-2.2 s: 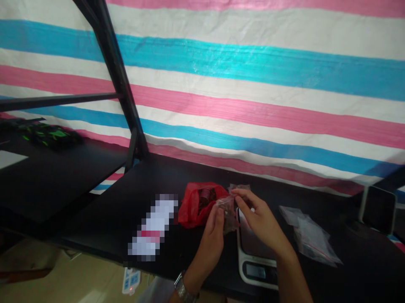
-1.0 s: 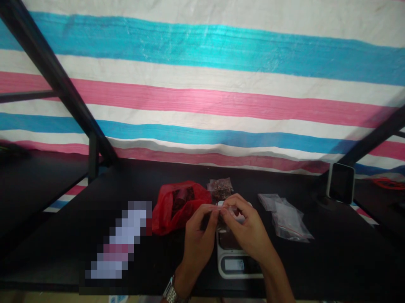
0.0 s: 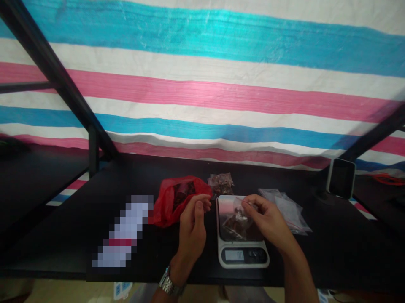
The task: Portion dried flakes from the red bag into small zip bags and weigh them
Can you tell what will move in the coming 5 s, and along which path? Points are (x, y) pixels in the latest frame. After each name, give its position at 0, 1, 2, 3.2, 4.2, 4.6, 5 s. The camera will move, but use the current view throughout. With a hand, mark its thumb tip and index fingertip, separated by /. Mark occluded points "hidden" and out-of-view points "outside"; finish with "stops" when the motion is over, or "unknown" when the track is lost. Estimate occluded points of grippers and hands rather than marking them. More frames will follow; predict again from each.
small clear zip bag of dried flakes: (237, 221) (241, 219) (239, 223) (210, 215) (186, 228) (182, 237) (178, 232)
left hand: (201, 201)/(210, 200) (195, 199)/(204, 208) (206, 204)/(213, 209) (206, 216)/(202, 216) (181, 219)/(186, 222) (209, 244)/(201, 219) (199, 234)/(200, 225)
right hand: (241, 203)/(240, 209) (272, 192)/(268, 190) (243, 201)/(239, 205) (210, 215)/(218, 196) (201, 227)/(195, 210) (197, 226)/(195, 214) (188, 193)/(187, 193)

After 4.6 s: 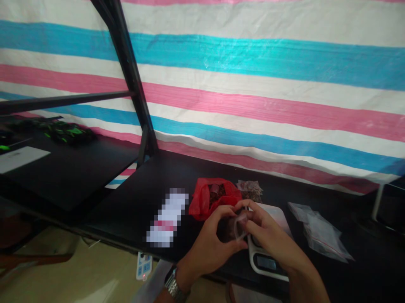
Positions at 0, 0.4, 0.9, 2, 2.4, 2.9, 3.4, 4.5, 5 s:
small clear zip bag of dried flakes: (234, 227) (224, 223) (218, 218) (227, 219) (228, 222) (269, 228) (286, 227) (277, 225) (275, 224)
small clear plastic scoop cup: hidden hidden (221, 188) (232, 191) hidden hidden hidden hidden hidden
left hand: (245, 242)/(237, 217) (236, 231)/(234, 224) (231, 222)/(229, 211) (234, 220)/(231, 208) (231, 210)/(234, 203) (264, 212)/(262, 216) (277, 215)/(274, 214) (266, 212)/(263, 212) (264, 215)/(263, 217)
right hand: (239, 222)/(235, 211) (223, 192)/(221, 192) (221, 186)/(225, 191) (233, 190)/(237, 188) (236, 207)/(230, 203) (270, 213)/(267, 218) (283, 213)/(281, 218) (274, 214)/(272, 218) (273, 216)/(271, 217)

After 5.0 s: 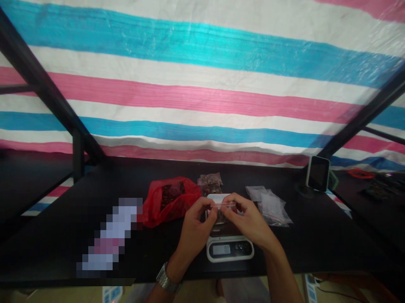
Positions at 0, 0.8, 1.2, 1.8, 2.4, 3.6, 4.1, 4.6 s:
small clear zip bag of dried flakes: (219, 215) (221, 217) (223, 216) (223, 216) (222, 215) (232, 179) stops
small clear zip bag: hidden hidden hidden hidden hidden (268, 211) (274, 209) (218, 219)
left hand: (216, 207)/(216, 209) (200, 203)/(205, 202) (195, 208)/(202, 208) (195, 209)/(201, 212) (195, 208)/(200, 212) (185, 207)/(189, 210) (190, 209)/(194, 211) (220, 224)/(217, 200)
right hand: (222, 207)/(222, 208) (229, 199)/(228, 198) (257, 188)/(253, 187) (268, 186)/(264, 184) (232, 197)/(233, 200) (269, 206)/(266, 199) (277, 196)/(272, 194) (219, 208)/(211, 201)

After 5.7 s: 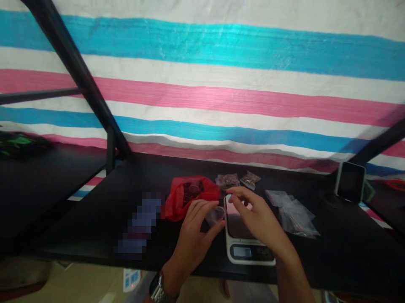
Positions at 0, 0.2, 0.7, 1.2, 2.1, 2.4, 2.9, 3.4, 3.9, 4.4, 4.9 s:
small clear zip bag: (215, 216) (200, 220) (191, 232) (188, 231) (183, 223) (183, 223) (185, 229) (185, 223) (194, 220) stops
small clear plastic scoop cup: hidden hidden hidden (199, 191) hidden hidden (195, 193) (190, 197) (198, 193) (196, 197) (193, 202)
left hand: (221, 218)/(221, 205) (205, 219)/(203, 207) (197, 238)/(197, 219) (194, 235)/(194, 216) (186, 220)/(186, 209) (189, 221)/(188, 210) (191, 227)/(190, 215) (192, 218)/(191, 209) (201, 220)/(192, 203) (204, 215)/(197, 201) (204, 213)/(196, 200)
right hand: (231, 197)/(224, 193) (209, 191)/(203, 189) (191, 190)/(189, 193) (202, 192)/(198, 187) (188, 199)/(185, 195) (186, 200)/(184, 196) (193, 193)/(190, 190) (187, 200)/(183, 197) (201, 190)/(197, 189) (201, 204)/(196, 192) (200, 209)/(193, 195)

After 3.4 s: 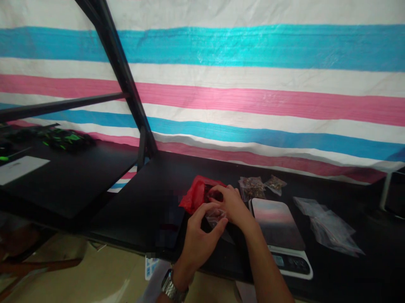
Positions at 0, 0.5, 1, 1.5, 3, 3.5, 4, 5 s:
small clear zip bag: (216, 221) (223, 220) (225, 216) (225, 218) (215, 216) (223, 214) (223, 214) (218, 217)
small clear plastic scoop cup: (216, 196) (227, 193) (229, 197) (226, 202) (219, 197) (227, 197) (229, 199) (224, 192)
left hand: (223, 217)/(221, 208) (232, 220)/(221, 202) (235, 215)/(226, 201) (235, 214)/(225, 200) (223, 214)/(216, 203) (233, 213)/(219, 199) (235, 214)/(220, 199) (228, 220)/(214, 201)
right hand: (212, 199)/(208, 196) (230, 190)/(226, 189) (234, 204)/(228, 192) (233, 209)/(226, 195) (218, 193)/(215, 194) (232, 202)/(228, 196) (236, 206)/(228, 193) (228, 194)/(225, 187)

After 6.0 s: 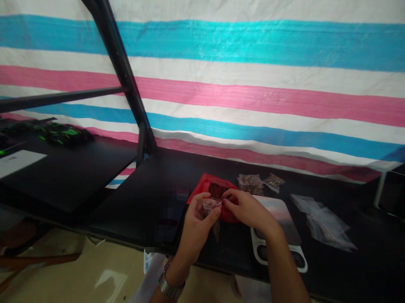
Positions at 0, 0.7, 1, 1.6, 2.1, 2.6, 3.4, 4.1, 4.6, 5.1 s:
small clear zip bag: (212, 211) (218, 212) (218, 213) (213, 212) (207, 210) (206, 208) (203, 204) (206, 203) (208, 206) (201, 203)
small clear plastic scoop cup: (223, 201) (225, 196) (222, 199) (219, 190) (217, 195) (221, 187) (219, 191) (219, 191) hidden hidden
left hand: (220, 207)/(209, 195) (230, 216)/(214, 195) (230, 215)/(215, 196) (223, 213)/(209, 196) (215, 203)/(202, 193) (215, 203)/(202, 192) (212, 196)/(199, 186) (217, 198)/(204, 188) (218, 204)/(205, 192) (208, 193)/(197, 187)
right hand: (224, 200)/(220, 200) (231, 204)/(224, 193) (228, 207)/(220, 192) (222, 190)/(219, 187) (218, 196)/(215, 194) (221, 187)/(220, 185) (218, 190)/(214, 189) (220, 192)/(218, 185) (218, 186)/(218, 183) (210, 191)/(208, 192)

